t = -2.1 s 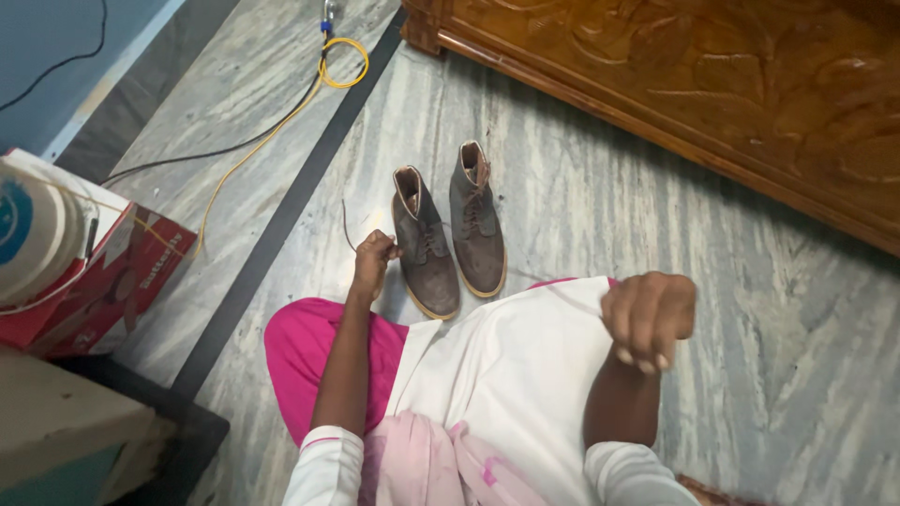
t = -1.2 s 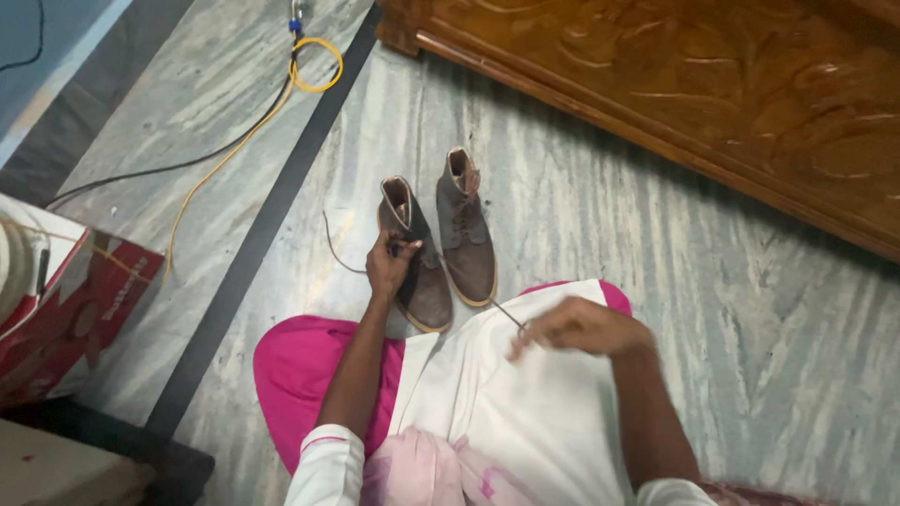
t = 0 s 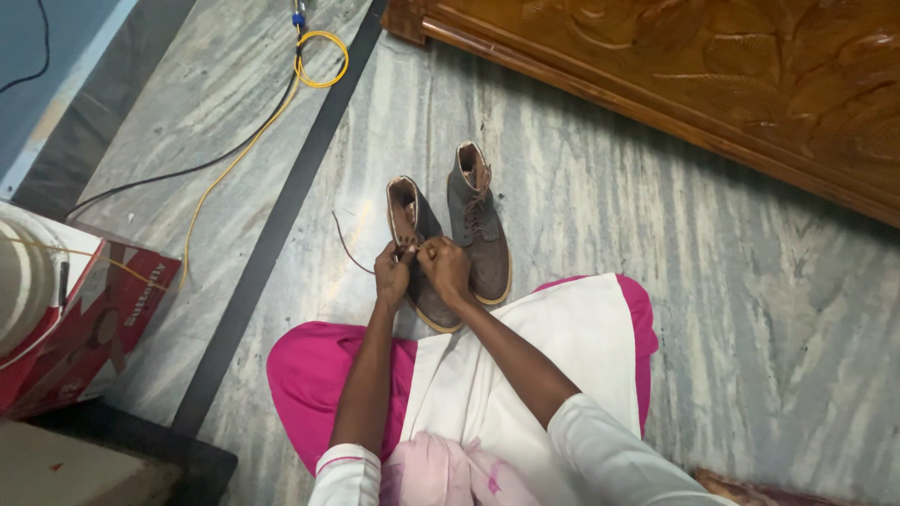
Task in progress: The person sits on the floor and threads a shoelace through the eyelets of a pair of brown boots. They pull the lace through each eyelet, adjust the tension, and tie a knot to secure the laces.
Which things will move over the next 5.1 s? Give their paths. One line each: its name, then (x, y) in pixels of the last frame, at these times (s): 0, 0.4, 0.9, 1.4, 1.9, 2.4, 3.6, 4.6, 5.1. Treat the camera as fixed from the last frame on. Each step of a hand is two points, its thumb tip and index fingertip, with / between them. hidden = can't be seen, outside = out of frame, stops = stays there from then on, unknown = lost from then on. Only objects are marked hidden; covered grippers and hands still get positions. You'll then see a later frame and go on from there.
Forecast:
brown shoelace: (411, 250) (409, 247) (417, 247) (372, 234) (361, 248) (376, 243) (403, 250) (388, 248) (389, 249)
left hand: (413, 248)/(411, 242) (402, 242)/(408, 242) (406, 241)/(408, 242) (207, 208)/(218, 209) (382, 257)/(380, 242) (411, 263)/(408, 268) (403, 269)/(399, 243) (411, 252)/(408, 249) (410, 252)/(403, 252)
right hand: (421, 248)/(425, 249) (417, 246)/(417, 241) (466, 274)/(463, 267) (420, 321)/(415, 316) (429, 288)/(426, 284) (443, 232)/(427, 215) (489, 264)/(483, 260) (424, 223)/(425, 232) (425, 223)/(426, 234)

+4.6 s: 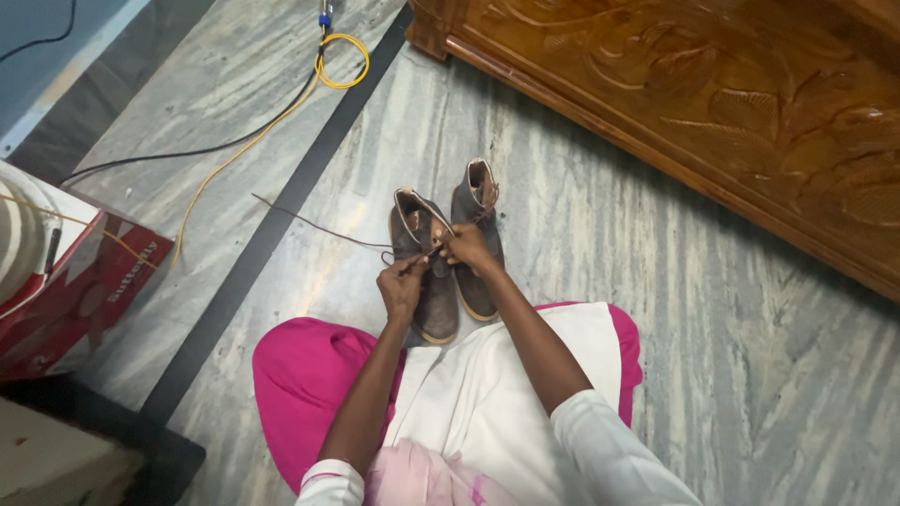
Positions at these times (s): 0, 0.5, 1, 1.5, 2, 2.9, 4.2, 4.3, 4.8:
brown shoelace: (401, 253) (403, 254) (403, 254) (403, 256) (403, 258) (427, 255) (433, 265) (432, 262) (424, 258)
left hand: (424, 260)/(420, 256) (422, 259)/(416, 258) (429, 258)/(425, 254) (433, 255)/(429, 253) (430, 255)/(429, 248) (389, 256)/(388, 258) (426, 256)/(414, 248) (423, 254)/(416, 247) (417, 255)/(415, 250)
right hand: (437, 232)/(437, 242) (438, 233)/(438, 244) (439, 233)/(437, 245) (442, 236)/(438, 246) (443, 247)/(435, 242) (460, 253)/(453, 241) (465, 259)/(458, 255) (460, 262)/(455, 258) (429, 254)/(430, 251)

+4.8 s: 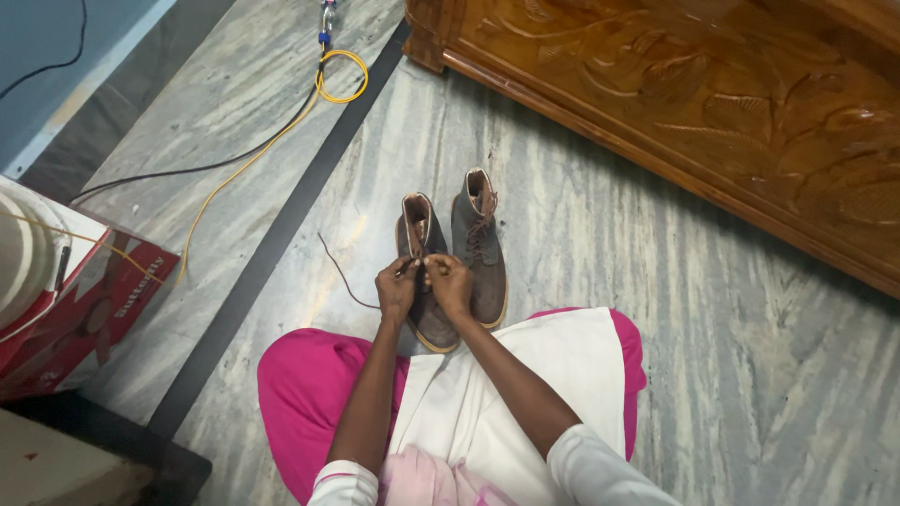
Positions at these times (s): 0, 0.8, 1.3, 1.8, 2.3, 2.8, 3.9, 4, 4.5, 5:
brown shoelace: (422, 266) (413, 264) (418, 263) (418, 261) (414, 259) (370, 247) (427, 267) (427, 267) (423, 276) (441, 268)
left hand: (416, 262)/(413, 257) (406, 260)/(405, 252) (410, 262)/(409, 254) (411, 260)/(408, 255) (406, 261)/(403, 257) (167, 224)/(173, 221) (419, 277)/(409, 252) (419, 275)/(410, 257) (419, 273)/(424, 272) (407, 264)/(405, 271)
right hand: (427, 261)/(428, 258) (424, 260)/(423, 259) (431, 255)/(429, 253) (428, 254)/(427, 254) (420, 255)/(418, 253) (515, 257)/(515, 249) (449, 253)/(447, 239) (449, 262)/(448, 244) (427, 303)/(417, 305) (551, 276)/(549, 287)

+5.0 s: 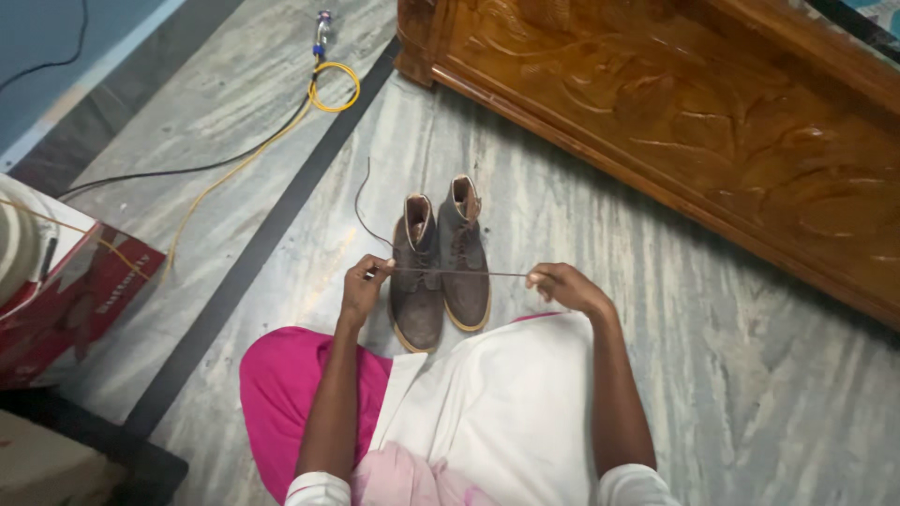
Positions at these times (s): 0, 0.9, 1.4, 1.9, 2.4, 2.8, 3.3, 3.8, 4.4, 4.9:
brown shoelace: (429, 270) (422, 269) (417, 268) (416, 267) (416, 263) (416, 263) (422, 262) (443, 250) (425, 268) (419, 270)
left hand: (397, 266)/(395, 272) (421, 278)/(420, 277) (417, 271)/(413, 263) (414, 275)/(410, 267) (419, 265)/(409, 266) (417, 266)/(405, 256) (426, 262)/(415, 253) (367, 262)/(366, 245) (404, 268)/(401, 268) (386, 272)/(376, 252)
right hand: (534, 278)/(532, 288) (441, 234)/(456, 239) (437, 236)/(443, 243) (438, 241)/(439, 240) (437, 245)/(437, 244) (435, 245)/(437, 248) (442, 255)/(430, 253) (563, 248)/(565, 248) (442, 260)/(436, 251) (459, 258)/(451, 250)

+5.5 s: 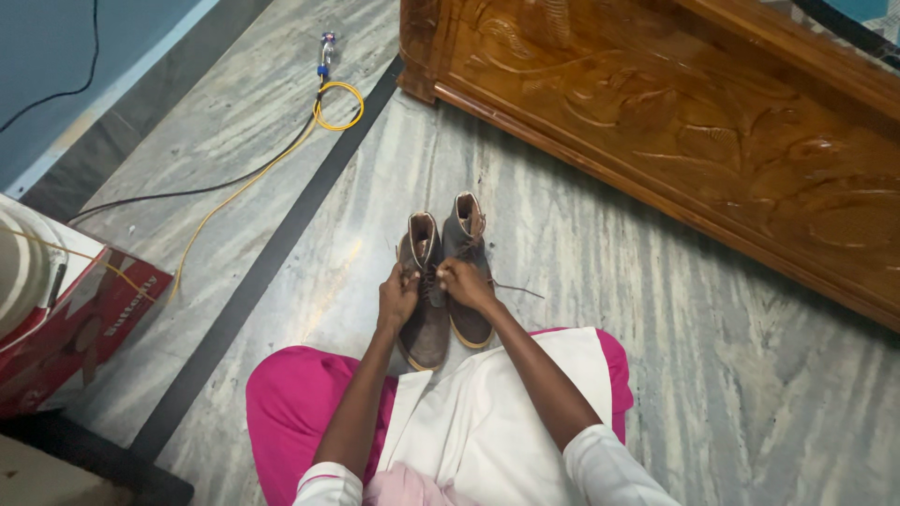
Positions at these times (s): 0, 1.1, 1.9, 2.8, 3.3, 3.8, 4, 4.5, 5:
brown shoelace: (429, 281) (432, 287) (446, 302) (432, 292) (429, 281) (423, 277) (424, 279) (416, 273) (393, 279)
left hand: (415, 275)/(409, 270) (430, 266)/(415, 278) (428, 273)/(424, 249) (420, 274)/(423, 257) (422, 277)/(420, 257) (419, 277)/(414, 257) (419, 278)/(415, 260) (407, 265)/(407, 265) (351, 257)/(358, 258)
right hand: (441, 272)/(440, 272) (445, 287)/(436, 271) (577, 412)/(571, 423) (433, 324)/(426, 323) (435, 279)/(436, 277) (430, 273)/(432, 271) (429, 274)/(431, 271) (440, 269)/(434, 258) (453, 268)/(430, 248)

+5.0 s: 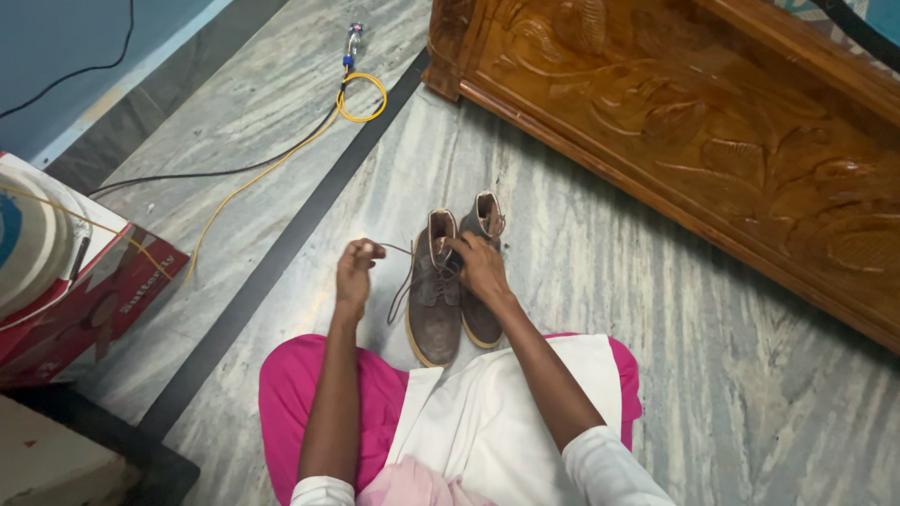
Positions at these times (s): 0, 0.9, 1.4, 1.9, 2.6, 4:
brown shoelace: (408, 270) (416, 274) (419, 272) (424, 279) (436, 280) (465, 303)
left hand: (368, 246)/(375, 248) (411, 268)/(408, 254) (413, 265)/(414, 261) (425, 273)/(421, 261) (428, 273)/(427, 258) (580, 338)/(586, 323)
right hand: (469, 263)/(447, 241) (466, 262)/(447, 248) (452, 257)/(451, 250) (422, 296)/(422, 286) (509, 330)/(501, 343) (600, 333)/(604, 330)

